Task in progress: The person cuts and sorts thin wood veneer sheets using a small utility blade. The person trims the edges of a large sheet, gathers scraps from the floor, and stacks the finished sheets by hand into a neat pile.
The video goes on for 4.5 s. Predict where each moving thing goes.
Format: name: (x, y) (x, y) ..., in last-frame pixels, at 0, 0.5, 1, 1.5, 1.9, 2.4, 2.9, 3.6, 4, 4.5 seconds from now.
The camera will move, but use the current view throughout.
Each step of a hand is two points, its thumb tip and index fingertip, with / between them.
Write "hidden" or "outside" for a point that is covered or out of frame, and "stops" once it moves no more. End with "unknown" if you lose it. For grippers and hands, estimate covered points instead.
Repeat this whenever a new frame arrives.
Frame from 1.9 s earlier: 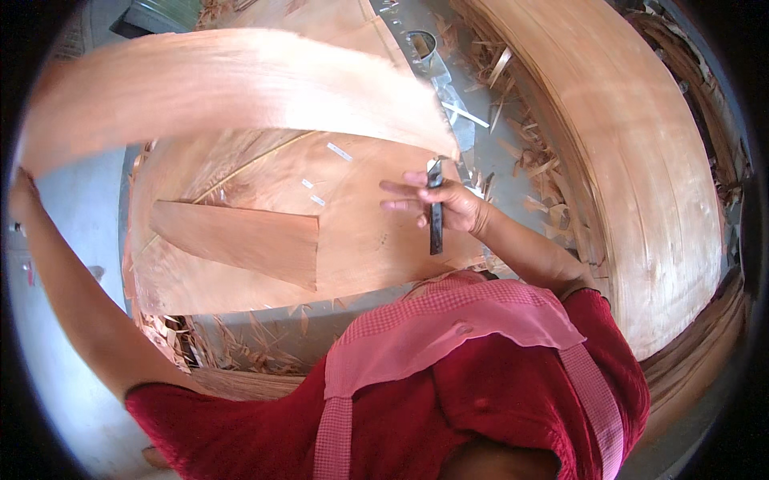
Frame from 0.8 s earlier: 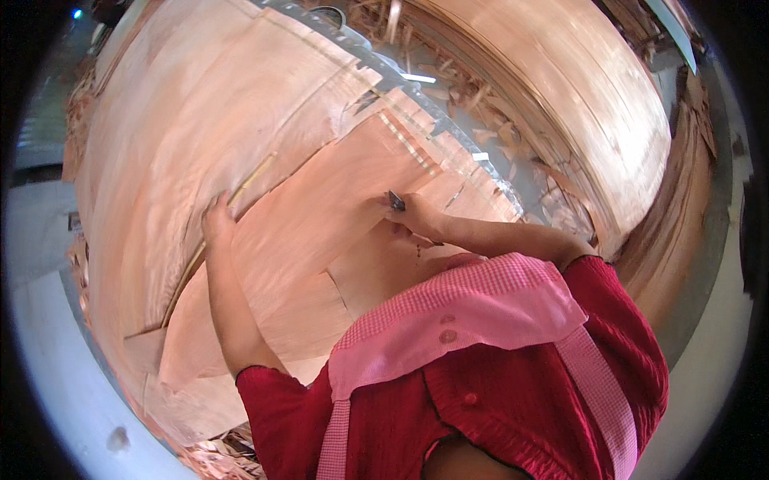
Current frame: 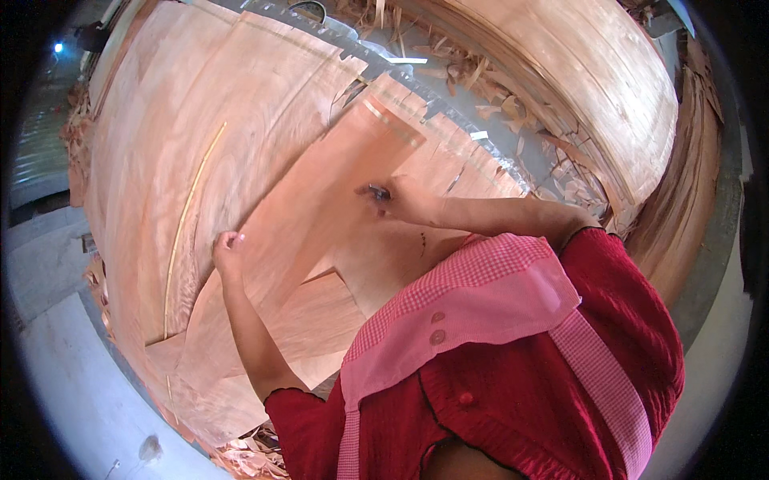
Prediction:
black utility knife: (379, 192) (384, 156) (382, 134) (325, 147) (330, 155) (319, 146) (308, 137) (373, 60) (442, 19) (444, 46)
long veneer strip: (294, 216) (281, 194) (276, 214) (263, 233) (266, 234) (272, 222) (261, 235) (258, 237) (210, 217) (183, 233)
leaf-shaped veneer patch: hidden hidden hidden hidden hidden hidden hidden (341, 111) (359, 28) (360, 59)
left hand: (240, 236)/(234, 233) (290, 169)/(268, 150) (330, 156)/(304, 139) (295, 171)/(277, 159) (298, 170)/(279, 158) (325, 147)/(275, 157) (326, 147)/(267, 164) (296, 160)/(264, 158) (202, 202)/(194, 198) (397, 117)/(369, 99)
right hand: (370, 196)/(363, 189) (360, 152)/(356, 152) (371, 143)/(377, 138) (333, 149)/(322, 141) (343, 158)/(326, 147) (445, 69)/(417, 76) (312, 139)/(300, 152) (373, 80)/(384, 64) (418, 17)/(421, 17) (421, 39)/(427, 42)

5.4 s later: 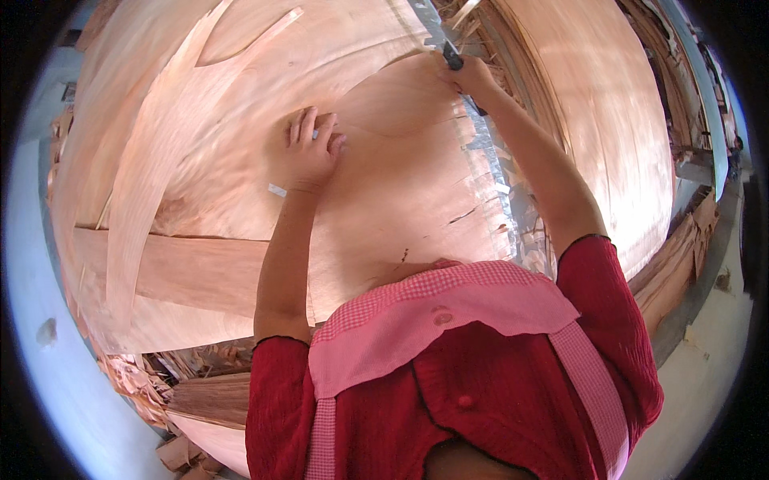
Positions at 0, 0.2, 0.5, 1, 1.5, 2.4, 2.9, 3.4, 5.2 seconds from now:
black utility knife: (459, 70) (460, 55) (516, 171) (519, 174) (378, 124) (462, 138) (464, 163) (431, 81) (561, 187)
long veneer strip: (156, 138) (156, 138) (156, 138) (156, 138) (156, 138) (156, 138) (156, 138) (156, 138) (240, 145)
short white tape strip: hidden hidden hidden hidden (341, 114) (443, 134) (454, 142) (419, 58) (410, 56)
left hand: (338, 136)/(333, 118) (334, 132)/(330, 117) (332, 132)/(328, 115) (336, 129)/(330, 110) (334, 132)/(333, 114) (376, 139)/(380, 114) (429, 141)/(441, 123) (396, 64)/(396, 50) (309, 137)/(288, 126)
right hand: (439, 74)/(451, 76) (446, 64)/(458, 65) (504, 177)/(504, 169) (512, 185)/(514, 181) (350, 117)/(353, 122) (436, 123)/(436, 129) (452, 142)/(451, 146) (412, 62)/(414, 71) (548, 173)/(548, 175)

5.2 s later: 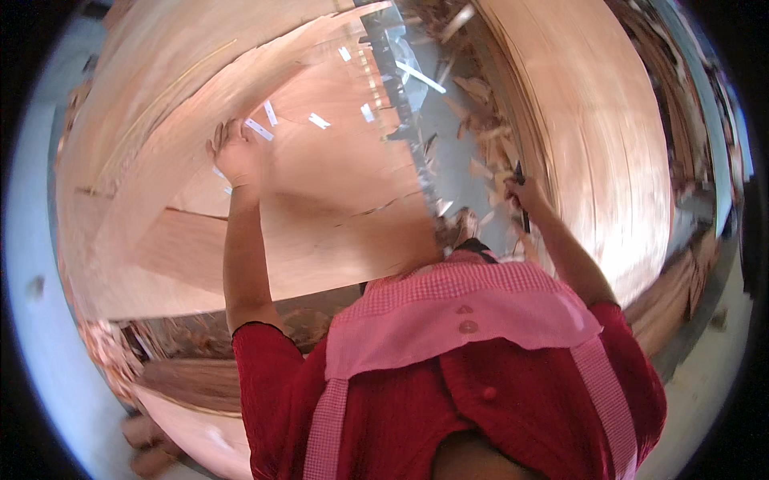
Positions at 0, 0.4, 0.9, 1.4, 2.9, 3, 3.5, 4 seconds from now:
black utility knife: (521, 196) (540, 129) (421, 90) outside (385, 7) (383, 6) (448, 40) (437, 52)
long veneer strip: (198, 132) (223, 116) (214, 120) stops
long white tape strip: (421, 77) (421, 77) (406, 74) outside (375, 13) (393, 36) (469, 59) (460, 68)
left hand: (253, 129)/(237, 118) (334, 114)/(295, 104) (347, 109)/(311, 98) (413, 4)/(409, 9) (393, 52)/(395, 61) (431, 109)/(436, 120) (469, 97)/(481, 95) (474, 89)/(471, 89)
right hand: (506, 180)/(507, 183) (531, 134)/(526, 134) (420, 97)/(416, 87) outside (367, 8)/(357, 8) (365, 6)/(355, 6) (454, 48)/(439, 59) (438, 42)/(432, 49)

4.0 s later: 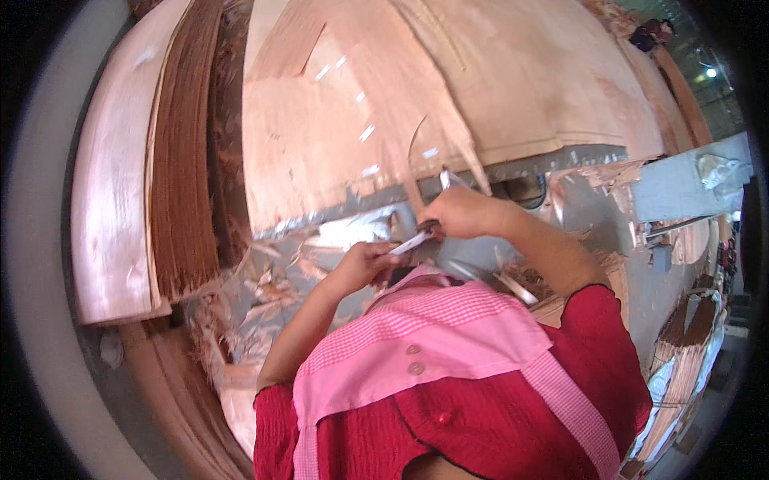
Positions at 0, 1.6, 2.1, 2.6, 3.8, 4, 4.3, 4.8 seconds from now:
black utility knife: (429, 226) (713, 168) (359, 192) (355, 148) (277, 130) (283, 164) (301, 263) (289, 123)
long veneer strip: (390, 72) (268, 81) (301, 132) (312, 141) (306, 127) (311, 132) (308, 138) (298, 137)
long white tape strip: (411, 244) (522, 42) stops
left hand: (396, 259)/(399, 260) outside (267, 66)/(272, 67) (286, 84)/(283, 66) (285, 122)/(290, 105) (290, 136)/(289, 102) (290, 140)/(287, 102) (286, 139)/(272, 94)
right hand: (439, 226)/(432, 221) (708, 175)/(724, 153) (337, 179)/(350, 182) (348, 162)/(362, 154) (280, 142)/(288, 133) (284, 179)/(292, 165) (304, 265)/(309, 244) (286, 125)/(284, 119)

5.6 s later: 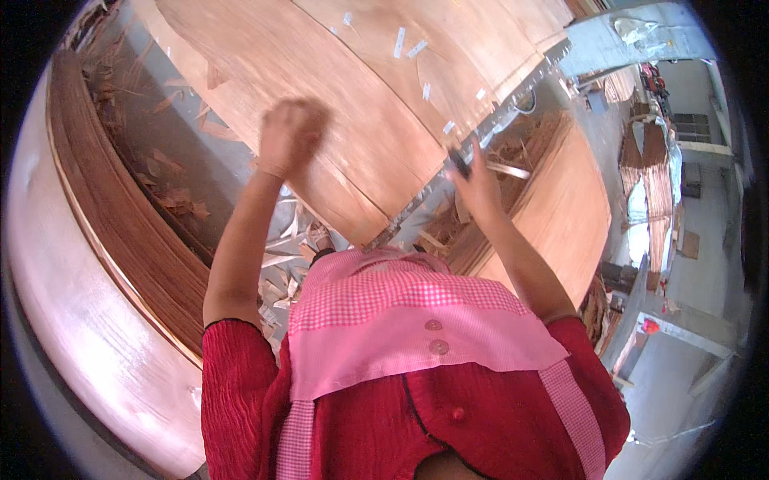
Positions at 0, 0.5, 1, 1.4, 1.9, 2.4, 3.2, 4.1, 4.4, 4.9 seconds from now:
black utility knife: (459, 163) (406, 53) outside outside (315, 75) (299, 88) (345, 175) (428, 130) (375, 120) (365, 89)
long veneer strip: (300, 90) (298, 28) outside stops
long white tape strip: outside outside outside outside (391, 30) (360, 48) (412, 102) (422, 108) (404, 127) (414, 111)
left hand: (316, 136)/(312, 111) (346, 154)/(339, 148) (318, 156)/(309, 153) (315, 168)/(308, 158) (324, 141)/(310, 132) (314, 129)/(290, 118) (378, 203)/(345, 203) (415, 170)/(389, 157) (373, 152)/(353, 133) (343, 176)/(335, 145)
right hand: (445, 171)/(465, 139) (402, 65)/(411, 59) outside outside (333, 81)/(333, 82) (312, 98)/(317, 87) (364, 187)/(374, 185) (427, 140)/(429, 138) (365, 136)/(373, 139) (382, 94)/(382, 94)

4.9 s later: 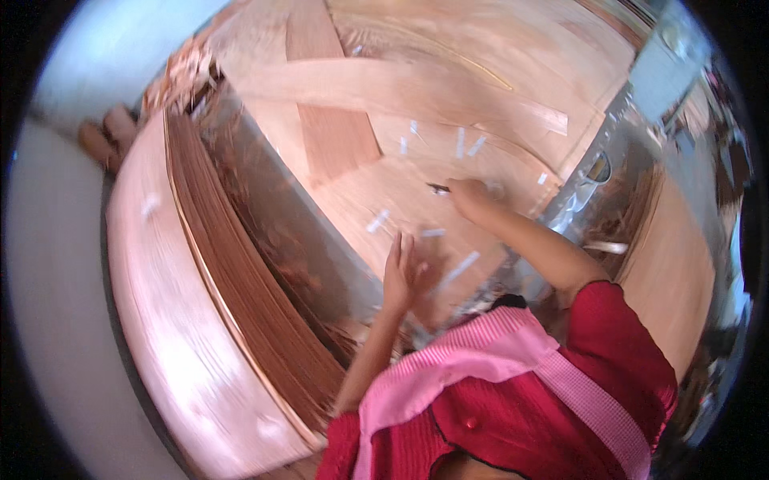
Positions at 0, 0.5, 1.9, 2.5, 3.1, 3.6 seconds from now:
black utility knife: (440, 188) (460, 194) (320, 221) (354, 202) (460, 114) (501, 88)
long veneer strip: (379, 86) (379, 86) (400, 19) (426, 38) (451, 59) (449, 69)
long white tape strip: (480, 206) (484, 189) hidden hidden hidden hidden
left hand: (421, 267)/(412, 242) (311, 250)/(311, 229) outside (324, 105)/(337, 93) (406, 35)/(412, 25) (416, 40)/(429, 27)
right hand: (455, 192)/(456, 192) (459, 187)/(460, 182) (314, 215)/(316, 220) (342, 194)/(346, 202) (453, 114)/(463, 116) (497, 84)/(504, 83)

